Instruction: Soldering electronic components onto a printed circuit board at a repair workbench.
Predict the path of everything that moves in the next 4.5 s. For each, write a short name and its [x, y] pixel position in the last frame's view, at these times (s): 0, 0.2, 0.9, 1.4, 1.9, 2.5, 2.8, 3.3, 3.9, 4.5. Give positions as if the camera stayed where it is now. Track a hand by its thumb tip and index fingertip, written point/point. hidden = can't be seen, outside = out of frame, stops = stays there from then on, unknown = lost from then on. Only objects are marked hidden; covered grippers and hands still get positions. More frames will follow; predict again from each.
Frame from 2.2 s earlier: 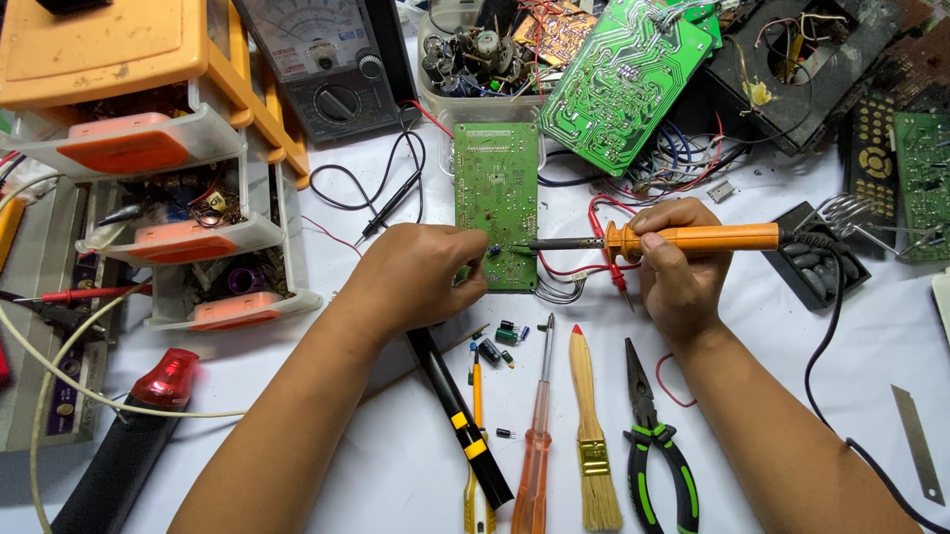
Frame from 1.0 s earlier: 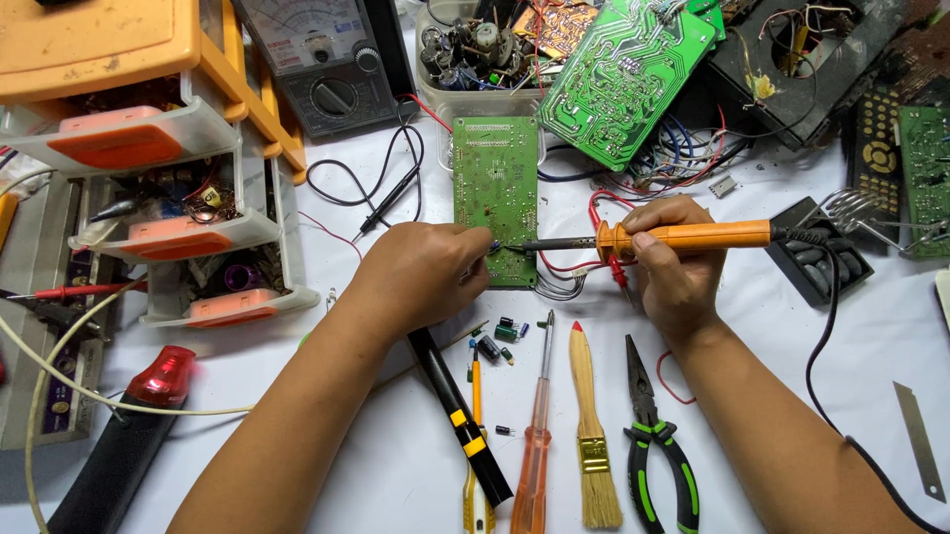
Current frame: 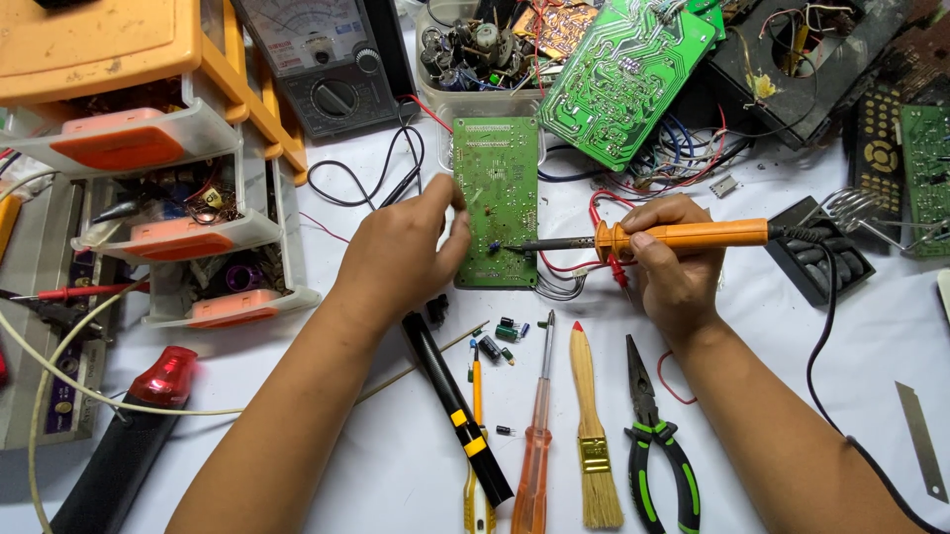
left hand: [460, 219]/[461, 207] [448, 215]/[477, 184] [481, 256]/[484, 239] stops

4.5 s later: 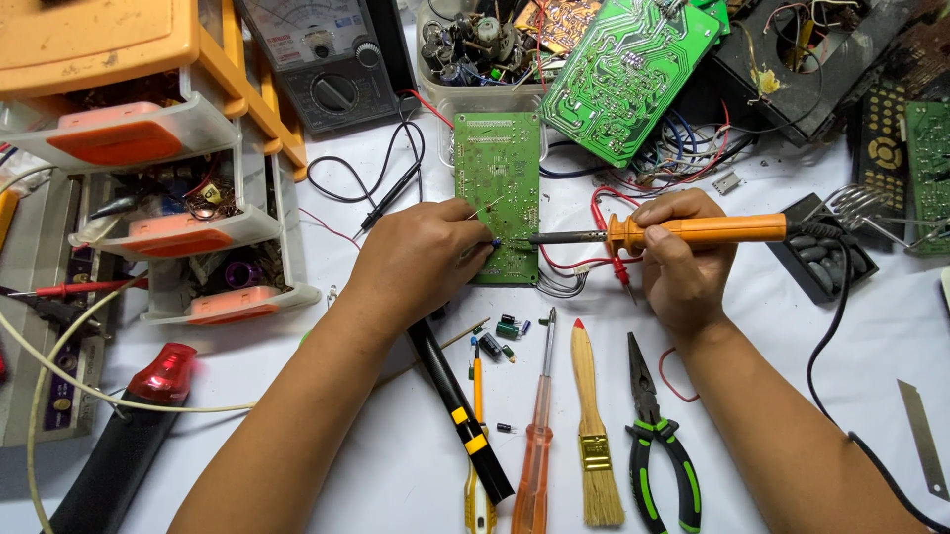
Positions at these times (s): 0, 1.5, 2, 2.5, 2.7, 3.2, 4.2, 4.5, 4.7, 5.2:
orange soldering iron: [663, 233] hidden outside outside outside outside stops
left hand: [481, 251]/[486, 239] [478, 255]/[481, 246] [481, 248]/[479, 248] [480, 249]/[482, 247] [480, 249]/[475, 251] [479, 253]/[476, 248] [485, 248]/[466, 253] [478, 244]/[483, 243] stops

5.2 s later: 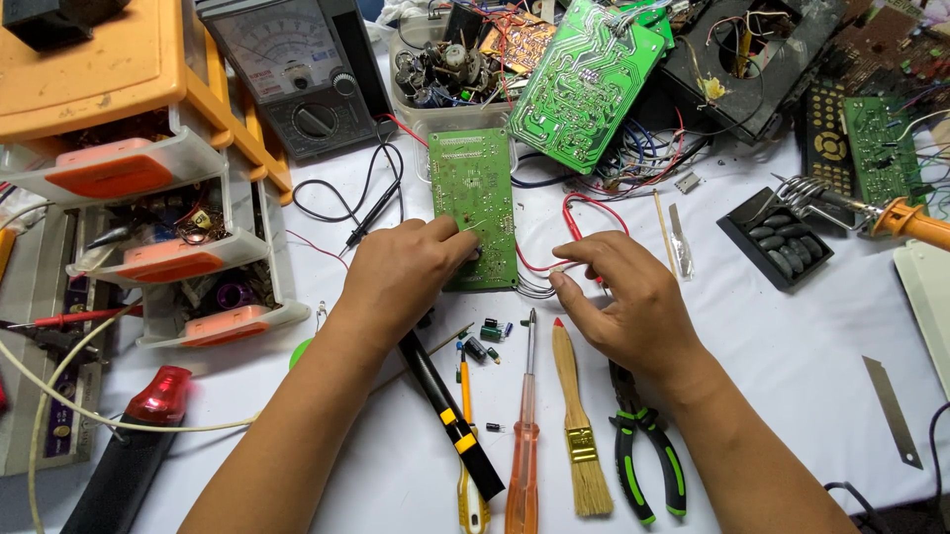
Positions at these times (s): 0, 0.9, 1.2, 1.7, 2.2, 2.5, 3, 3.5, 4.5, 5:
left hand: [454, 249]/[464, 245] [460, 223]/[449, 222] [442, 209]/[435, 212] [413, 189]/[409, 200] [392, 192]/[395, 169] [400, 200]/[404, 181] [435, 241]/[449, 224] [441, 246]/[451, 219] stops
right hand: [555, 271]/[553, 249] [529, 367]/[536, 369] [539, 517]/[521, 500] [533, 403]/[512, 380] [587, 275]/[552, 235] [576, 275]/[540, 243] [561, 268]/[544, 234] [554, 269]/[541, 234] [558, 266]/[546, 223] [557, 266]/[548, 222]

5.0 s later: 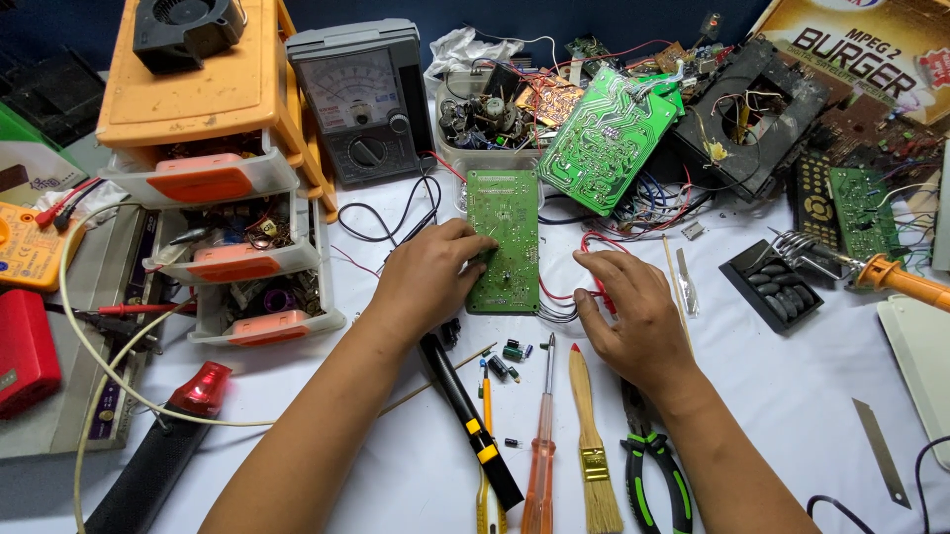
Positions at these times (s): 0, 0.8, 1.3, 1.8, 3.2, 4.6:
left hand: [477, 269]/[490, 246] [477, 268]/[490, 247] [477, 267]/[489, 236] [458, 252]/[466, 220] [407, 264]/[408, 230] [416, 342]/[428, 323]
right hand: [581, 292]/[576, 253] [580, 292]/[575, 252] [584, 291]/[579, 251] [591, 286]/[591, 245] [728, 392]/[722, 371] [500, 354]/[502, 345]

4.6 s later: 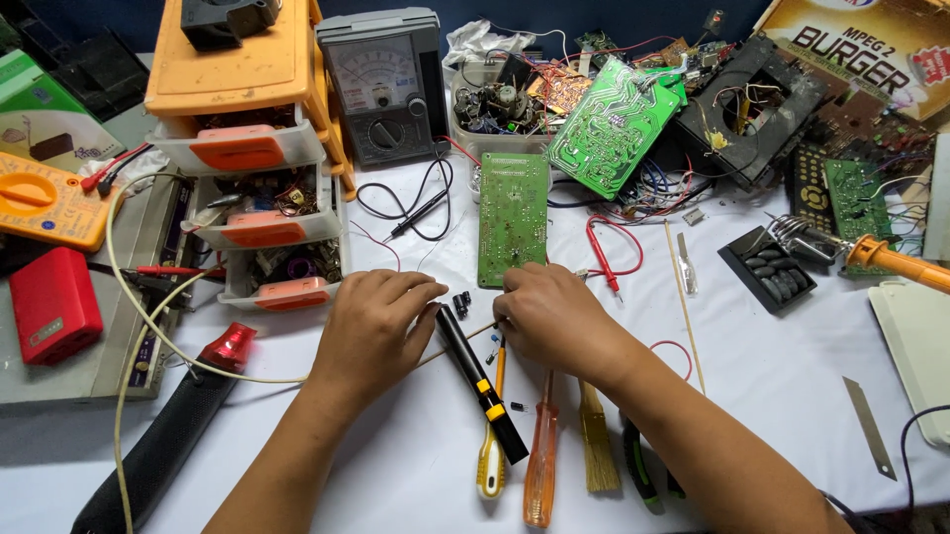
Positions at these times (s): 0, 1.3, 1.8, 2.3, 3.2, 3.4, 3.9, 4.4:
tiny dark capacitor: hidden hidden [538, 280] [543, 280] [499, 310] [500, 310] [499, 310] hidden
left hand: [431, 308]/[442, 290] [438, 303]/[447, 288] [506, 311]/[514, 284] [533, 286]/[544, 275] [489, 312]/[494, 307] [494, 312]/[498, 297] [486, 312]/[497, 306] [512, 306]/[523, 295]
right hand: [508, 325]/[510, 317] [500, 314]/[506, 319] [550, 273]/[539, 279] [553, 272]/[539, 283] [559, 321]/[557, 311] [557, 327]/[551, 313] [532, 348]/[532, 343] [539, 301]/[533, 300]

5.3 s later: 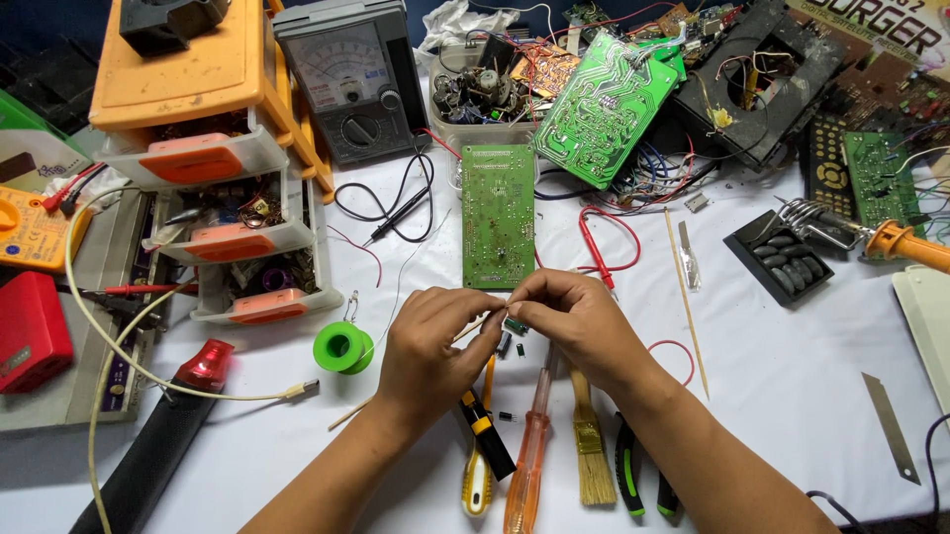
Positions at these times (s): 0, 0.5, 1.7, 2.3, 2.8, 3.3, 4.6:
orange soldering iron: [900, 243] [900, 243] [900, 243] [879, 195] [863, 157] [674, 121] [656, 219]
thin solder wire: [402, 271] [402, 271] [400, 274] [392, 294] [391, 295] [393, 303] [412, 277]
left hand: [497, 309]/[506, 302] [485, 307]/[492, 302] [453, 185]/[458, 194] [443, 197]/[452, 194] [458, 204]/[460, 210] [455, 197]/[459, 208] [488, 189]/[496, 183]
right hand: [507, 307]/[506, 303] [523, 308]/[512, 306] outside/[923, 296] unknown

